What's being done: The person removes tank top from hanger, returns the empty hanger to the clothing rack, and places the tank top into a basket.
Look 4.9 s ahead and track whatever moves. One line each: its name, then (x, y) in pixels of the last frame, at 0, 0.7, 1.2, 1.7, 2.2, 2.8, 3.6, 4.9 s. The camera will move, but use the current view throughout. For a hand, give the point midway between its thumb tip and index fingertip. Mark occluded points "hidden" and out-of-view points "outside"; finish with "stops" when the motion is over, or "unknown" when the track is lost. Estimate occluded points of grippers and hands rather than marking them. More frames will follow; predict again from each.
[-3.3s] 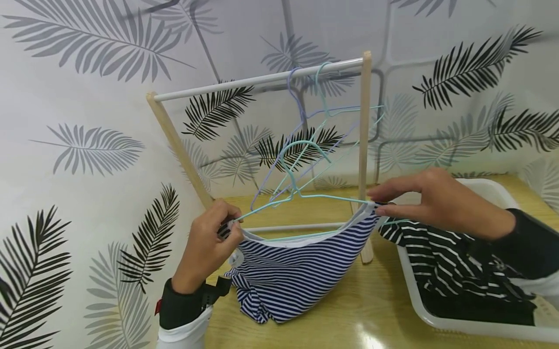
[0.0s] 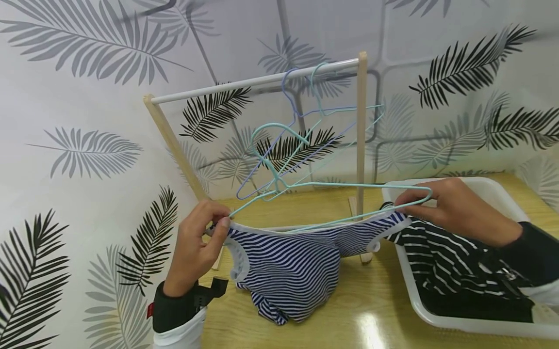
navy and white striped tank top: (293, 268) (290, 275) (287, 276) (285, 281) (288, 283) stops
turquoise wire hanger: (290, 201) (287, 196) (288, 197) (290, 200) (302, 212) (314, 211) (346, 197) (367, 177)
left hand: (236, 215) (235, 212) (235, 212) (236, 214) (249, 220) (258, 218) (244, 221) (267, 226)
right hand: (391, 206) (372, 235) (371, 234) (385, 211) (381, 210) (386, 209) (416, 193) (434, 182)

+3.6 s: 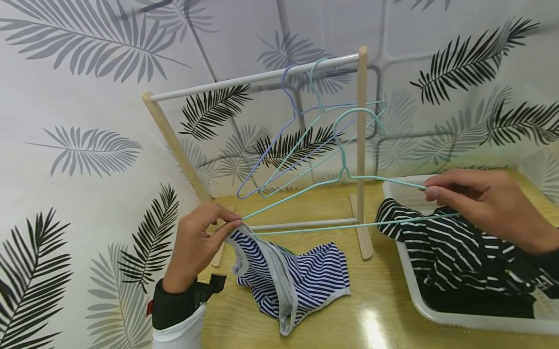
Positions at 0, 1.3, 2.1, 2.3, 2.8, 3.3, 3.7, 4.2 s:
turquoise wire hanger: (346, 194) (367, 174) (365, 177) (362, 180) (346, 197) (342, 202) (318, 187) (270, 156)
left hand: (244, 219) (267, 223) (248, 216) (245, 203) (268, 211) (263, 213) (242, 208) (200, 196)
right hand: (417, 190) (435, 179) (433, 181) (431, 183) (415, 194) (413, 198) (425, 184) (423, 193)

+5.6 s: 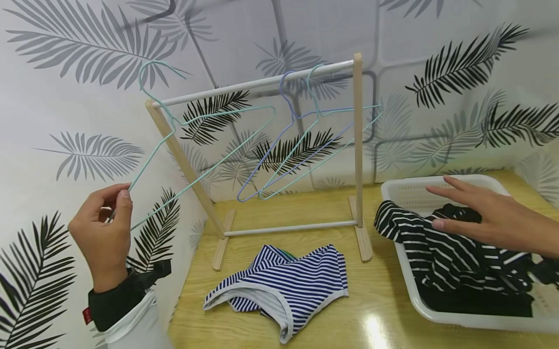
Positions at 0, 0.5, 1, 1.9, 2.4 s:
turquoise wire hanger: (190, 144) (219, 139) (230, 140) (237, 146) (238, 140)
left hand: (138, 187) (175, 172) (189, 171) (197, 177) (213, 183)
right hand: (419, 202) (421, 205) (427, 205) (431, 205) unknown

